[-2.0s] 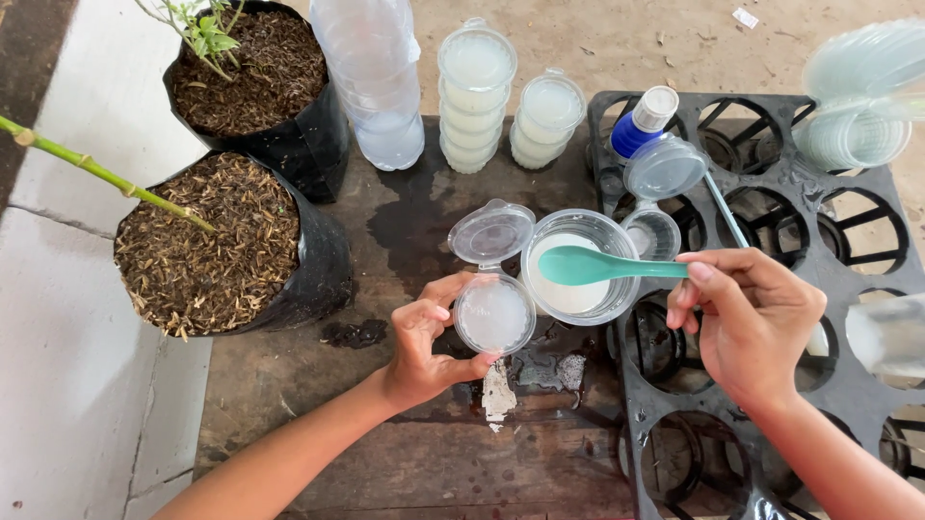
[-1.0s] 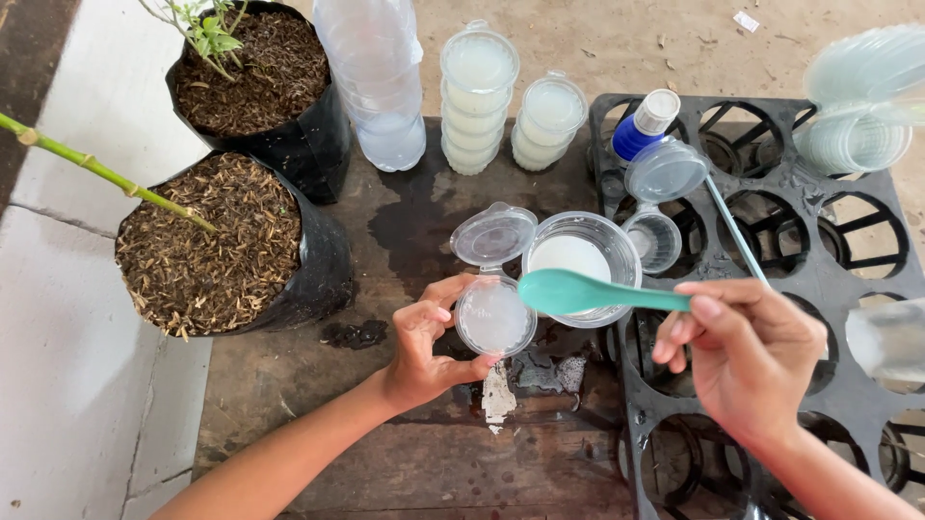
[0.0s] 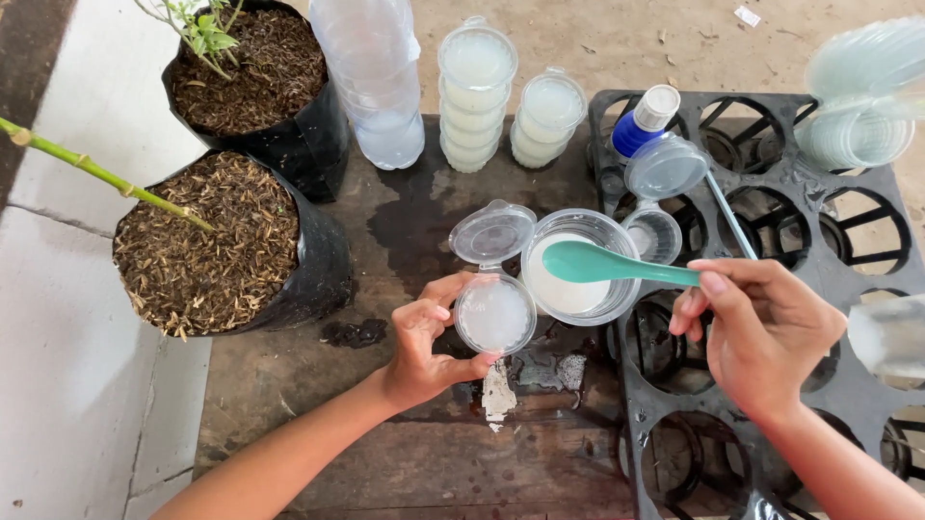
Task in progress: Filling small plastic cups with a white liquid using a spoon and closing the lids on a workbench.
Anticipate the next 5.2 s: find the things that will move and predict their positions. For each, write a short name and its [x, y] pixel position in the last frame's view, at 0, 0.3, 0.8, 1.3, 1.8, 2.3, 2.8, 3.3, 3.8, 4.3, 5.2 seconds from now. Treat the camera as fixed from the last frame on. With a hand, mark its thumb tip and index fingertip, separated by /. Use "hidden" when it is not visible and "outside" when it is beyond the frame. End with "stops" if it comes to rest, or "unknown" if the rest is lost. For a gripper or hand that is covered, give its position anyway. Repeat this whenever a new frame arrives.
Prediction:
teal plastic spoon: [622, 267] [613, 267] [621, 269] [565, 328] [618, 286] [614, 271] [621, 267] [621, 275] [589, 301] [555, 340] [613, 269]
right hand: [709, 273]/[699, 269] [691, 271]/[681, 271] [701, 264]/[691, 265] [645, 375]/[636, 354] [710, 322]/[699, 303] [688, 280]/[678, 276] [705, 265]/[693, 263] [705, 274]/[693, 272] [679, 318]/[662, 304] [635, 440]/[626, 402] [688, 276]/[676, 274]

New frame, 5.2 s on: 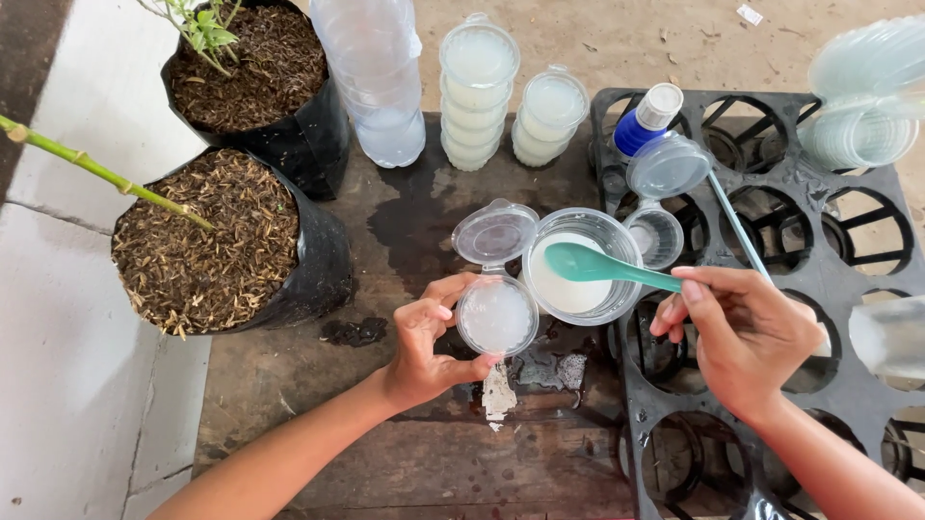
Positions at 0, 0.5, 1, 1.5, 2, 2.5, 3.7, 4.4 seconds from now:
teal plastic spoon: [614, 269] [625, 263] [623, 279] [568, 329] [618, 300] [620, 267] [628, 264] [574, 326]
right hand: [690, 276]/[678, 274] [710, 264]/[700, 266] [709, 279]/[696, 276] [646, 396]/[634, 369] [714, 369]/[709, 337] [700, 280]/[687, 278] [713, 267]/[702, 270] [657, 378]/[646, 354]

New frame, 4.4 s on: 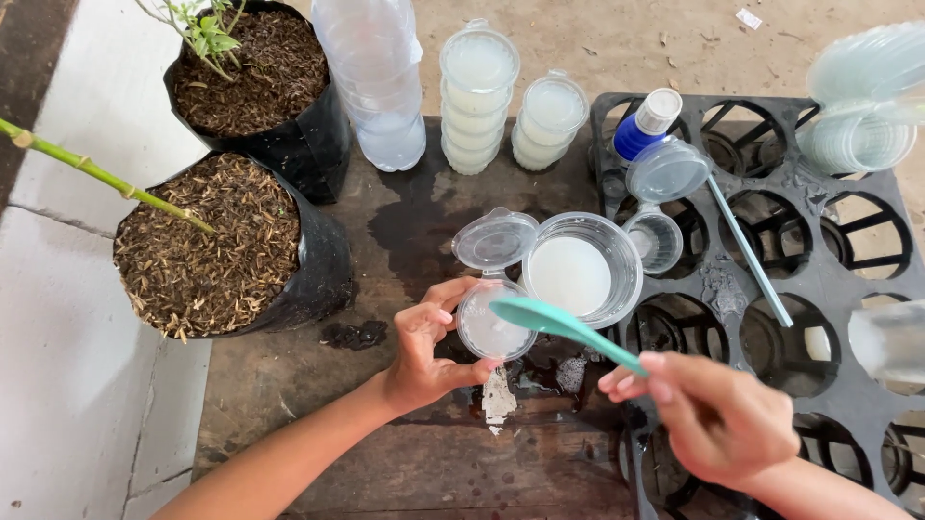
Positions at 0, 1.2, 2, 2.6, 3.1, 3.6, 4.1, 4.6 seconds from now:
teal plastic spoon: [574, 329] [614, 275] [621, 276] [559, 344] [641, 271] [619, 270] [617, 273] [605, 311]
right hand: [656, 381]/[645, 357] [689, 286]/[675, 282] [707, 277]/[693, 277] [640, 444]/[630, 406] [738, 299]/[728, 283] [696, 274]/[686, 277] [697, 271]/[686, 272] [697, 317]/[681, 308]

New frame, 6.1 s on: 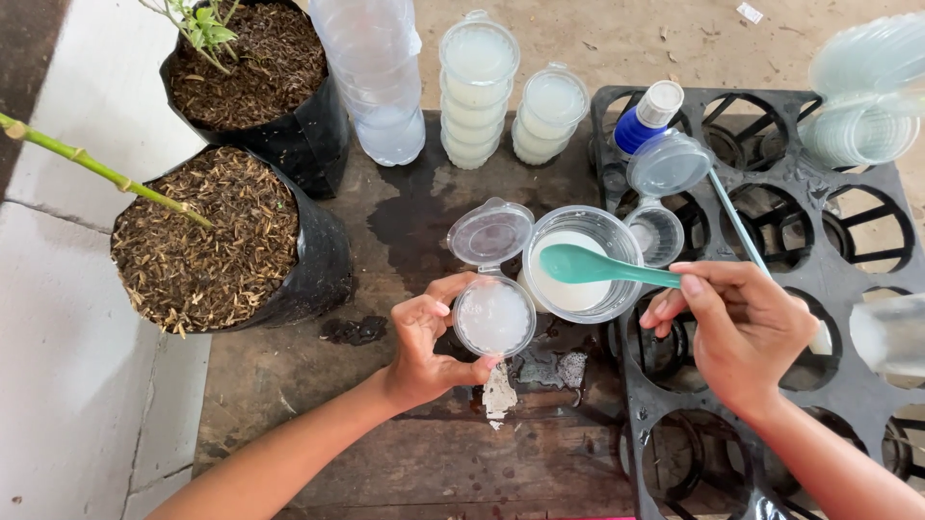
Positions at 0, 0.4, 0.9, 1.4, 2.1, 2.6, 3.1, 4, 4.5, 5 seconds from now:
teal plastic spoon: [613, 269] [617, 265] [623, 281] [556, 342] [626, 284] [608, 274] [618, 265] [578, 336] [585, 340] [617, 271]
right hand: [688, 274]/[678, 272] [698, 264]/[685, 266] [711, 281]/[696, 279] [639, 423]/[620, 390] [715, 332]/[714, 310] [680, 283]/[668, 281] [702, 266]/[690, 268] [664, 395]/[639, 366] [659, 431]/[639, 397] [697, 281]/[684, 275]

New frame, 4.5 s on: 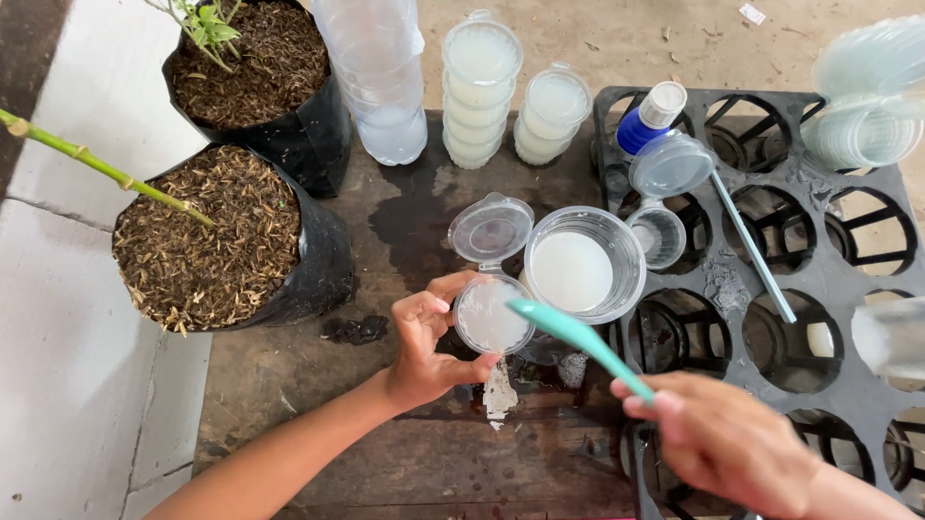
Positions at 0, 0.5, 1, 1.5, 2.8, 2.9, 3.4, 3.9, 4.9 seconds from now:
teal plastic spoon: [587, 339] [620, 270] [617, 267] [628, 271] [625, 277] [620, 276] [612, 270] [625, 268] [597, 326]
right hand: [661, 431]/[641, 397] [701, 281]/[687, 275] [699, 267]/[685, 271] [716, 273]/[705, 274] [713, 300]/[700, 284] [704, 290]/[690, 281] [691, 273]/[680, 271] [710, 270]/[699, 272] [678, 392]/[648, 374]

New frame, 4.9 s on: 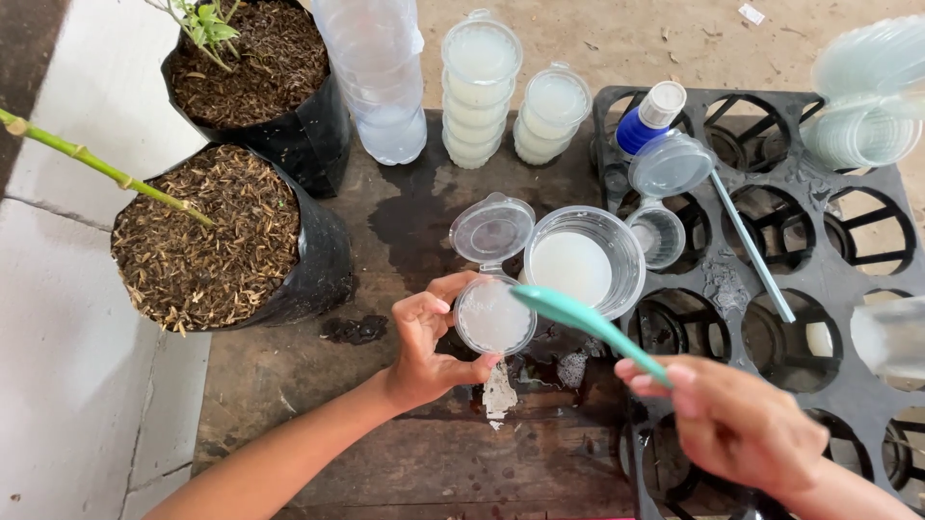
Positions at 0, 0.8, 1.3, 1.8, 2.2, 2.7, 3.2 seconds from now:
teal plastic spoon: [597, 325] [618, 266] [621, 283] [559, 338] [558, 341] [629, 263] [587, 259]
right hand: [677, 391]/[647, 373] [702, 269]/[688, 267] [709, 286]/[693, 282] [646, 426]/[633, 388] [646, 435]/[632, 397] [678, 256]/[666, 245] [597, 261]/[587, 249]

